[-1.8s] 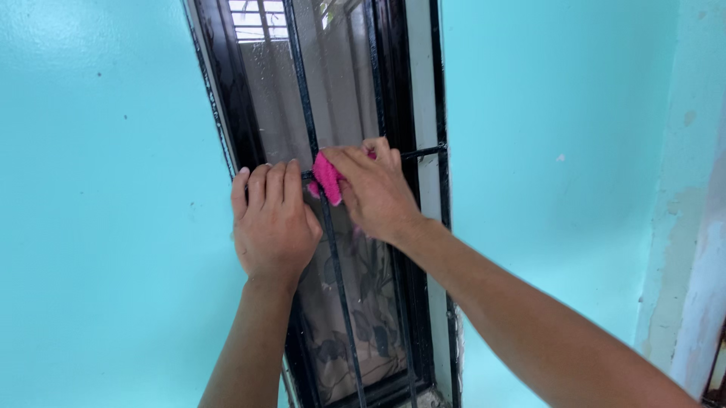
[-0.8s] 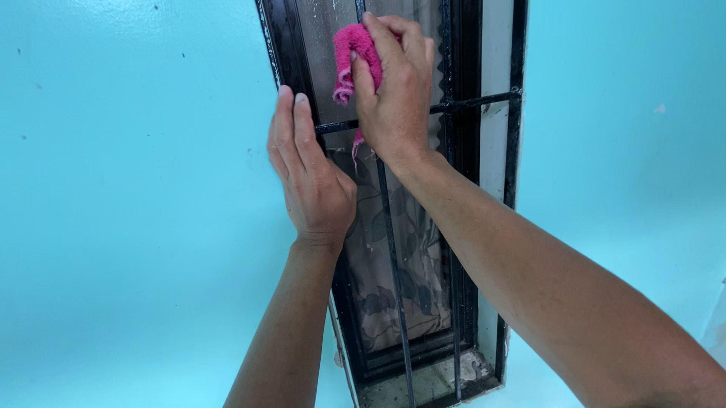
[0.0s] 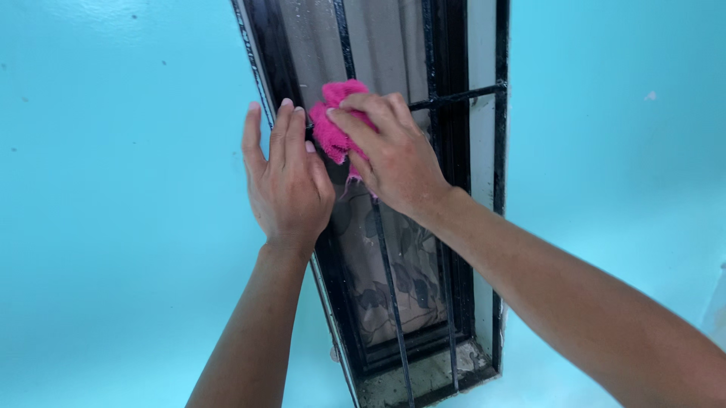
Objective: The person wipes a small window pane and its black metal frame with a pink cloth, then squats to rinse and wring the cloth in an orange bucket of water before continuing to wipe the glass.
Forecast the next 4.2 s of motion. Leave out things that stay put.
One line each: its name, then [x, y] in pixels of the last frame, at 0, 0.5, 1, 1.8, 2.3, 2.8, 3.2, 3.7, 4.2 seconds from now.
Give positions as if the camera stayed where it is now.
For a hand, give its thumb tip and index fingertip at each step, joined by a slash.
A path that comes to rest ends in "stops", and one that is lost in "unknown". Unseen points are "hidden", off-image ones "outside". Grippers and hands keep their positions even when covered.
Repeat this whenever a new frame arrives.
pink cloth: [338, 122] [355, 158] [358, 161] [423, 114] [443, 131] [430, 177] [436, 148] [441, 155] [479, 135]
left hand: [300, 152]/[297, 113] [298, 153]/[301, 116] [293, 155]/[297, 113] [318, 139]/[296, 116] [312, 146]/[293, 114] [313, 146]/[290, 114] [315, 150]/[294, 115] [320, 150]/[300, 114] [311, 152]/[294, 119]
right hand: [344, 153]/[334, 114] [357, 138]/[351, 123] [369, 136]/[352, 140] [429, 131]/[443, 102] [439, 129]/[451, 117] [426, 178]/[420, 168] [430, 117]/[407, 111] [445, 125]/[428, 140] [473, 139]/[481, 119]

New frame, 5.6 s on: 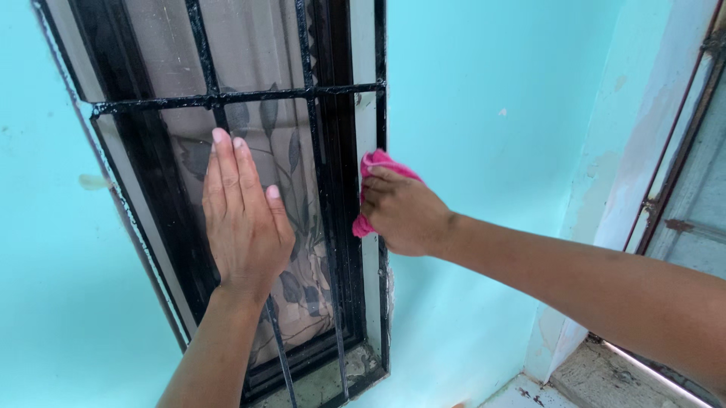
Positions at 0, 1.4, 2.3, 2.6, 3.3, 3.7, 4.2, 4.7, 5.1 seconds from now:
pink cloth: [380, 181] [375, 195] [372, 190] [352, 135] [319, 124] [318, 178] [310, 133] [321, 199] [319, 192]
left hand: [268, 189]/[239, 142] [257, 200]/[232, 146] [253, 203]/[226, 149] [250, 204]/[223, 147] [259, 203]/[233, 147] [261, 203]/[233, 151] [258, 205]/[232, 154] [258, 206]/[232, 152] [258, 209]/[230, 170]
right hand: [384, 214]/[373, 201] [383, 213]/[377, 212] [397, 218]/[395, 218] [365, 162]/[346, 133] [331, 160]/[330, 100] [294, 204]/[321, 153] [292, 157]/[319, 109] [311, 224]/[326, 178] [305, 229]/[321, 172]

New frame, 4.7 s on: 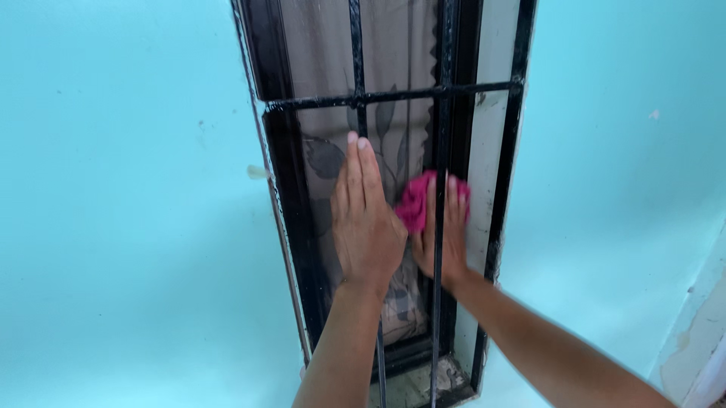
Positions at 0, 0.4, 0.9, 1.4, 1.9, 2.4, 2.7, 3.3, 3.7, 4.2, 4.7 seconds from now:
pink cloth: [427, 201] [426, 194] [428, 204] [385, 228] [394, 103] [380, 221] [384, 221] [345, 213] [343, 188] [341, 185] [343, 129]
left hand: [375, 199]/[366, 145] [377, 201]/[359, 162] [365, 262]/[344, 225] [363, 262]/[345, 227] [363, 263]/[346, 227] [367, 258]/[363, 211] [361, 251]/[362, 213] [374, 237]/[354, 200] [349, 211]/[336, 168] [348, 216]/[334, 173] [348, 165]/[322, 117]
right hand: [412, 224]/[435, 180] [406, 229]/[431, 174] [407, 231]/[431, 183] [378, 258]/[368, 219] [389, 124]/[400, 84] [381, 260]/[369, 207] [374, 257]/[366, 215] [368, 240]/[352, 205] [395, 200]/[399, 160] [396, 201]/[395, 165] [396, 202]/[393, 168]

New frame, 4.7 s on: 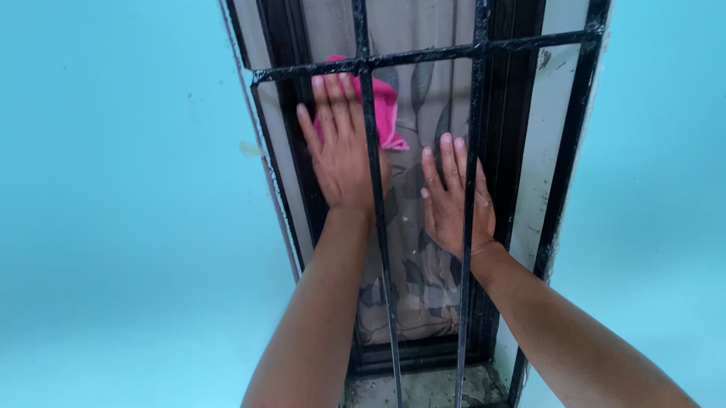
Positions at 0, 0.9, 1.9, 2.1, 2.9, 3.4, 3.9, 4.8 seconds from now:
pink cloth: [369, 104] [334, 184] [353, 263] [356, 266] [360, 292] [345, 193] [356, 267] [410, 143]
left hand: [374, 145]/[343, 91] [361, 209]/[326, 164] [362, 288]/[352, 251] [366, 283]/[356, 245] [374, 315]/[363, 277] [372, 210]/[345, 167] [364, 302]/[357, 251] [419, 172]/[424, 107]
right hand: [428, 189]/[428, 150] [428, 193]/[430, 152] [427, 193]/[429, 150] [428, 191]/[430, 149] [427, 191]/[429, 148] [428, 193]/[431, 150] [427, 194]/[430, 149] [444, 176]/[461, 127]

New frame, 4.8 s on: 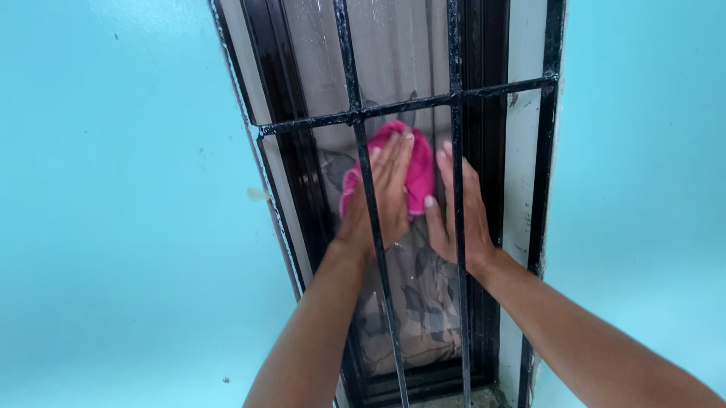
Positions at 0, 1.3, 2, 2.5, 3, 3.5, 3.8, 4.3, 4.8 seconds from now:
pink cloth: [395, 170] [407, 192] [447, 180] [498, 191] [453, 315] [453, 341] [441, 191] [452, 396] [439, 198]
left hand: [406, 196]/[405, 136] [358, 257]/[329, 221] [367, 261]/[336, 231] [362, 263]/[335, 229] [378, 305]/[416, 334] [384, 308]/[407, 342] [381, 305]/[407, 338] stops
right hand: [429, 198]/[440, 152] [409, 190]/[414, 144] [459, 182]/[459, 124] [508, 167]/[488, 159] [451, 300]/[452, 290] [454, 327]/[449, 317] [440, 183]/[436, 179] [452, 382]/[454, 381] [437, 182]/[437, 174]

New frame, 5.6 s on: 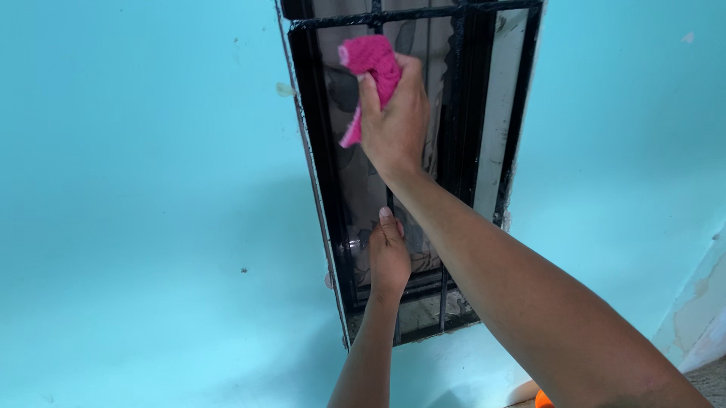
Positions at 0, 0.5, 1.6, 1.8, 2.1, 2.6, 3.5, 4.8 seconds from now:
pink cloth: [370, 77] [384, 160] [391, 231] [394, 304] [396, 307] [399, 299] [456, 226] [516, 198]
left hand: [383, 208]/[404, 239] [367, 212]/[386, 213] [354, 218]/[367, 217] [367, 221]/[379, 221] [387, 221]/[396, 223] [389, 236]/[389, 257] [395, 252]/[409, 268] [454, 236]/[445, 226]
right hand: [368, 76]/[385, 63] [383, 155]/[378, 160] [391, 224]/[389, 220] [392, 294]/[395, 293] [391, 295]/[390, 291] [393, 288]/[398, 284] [453, 231]/[455, 216] [500, 215]/[488, 205]

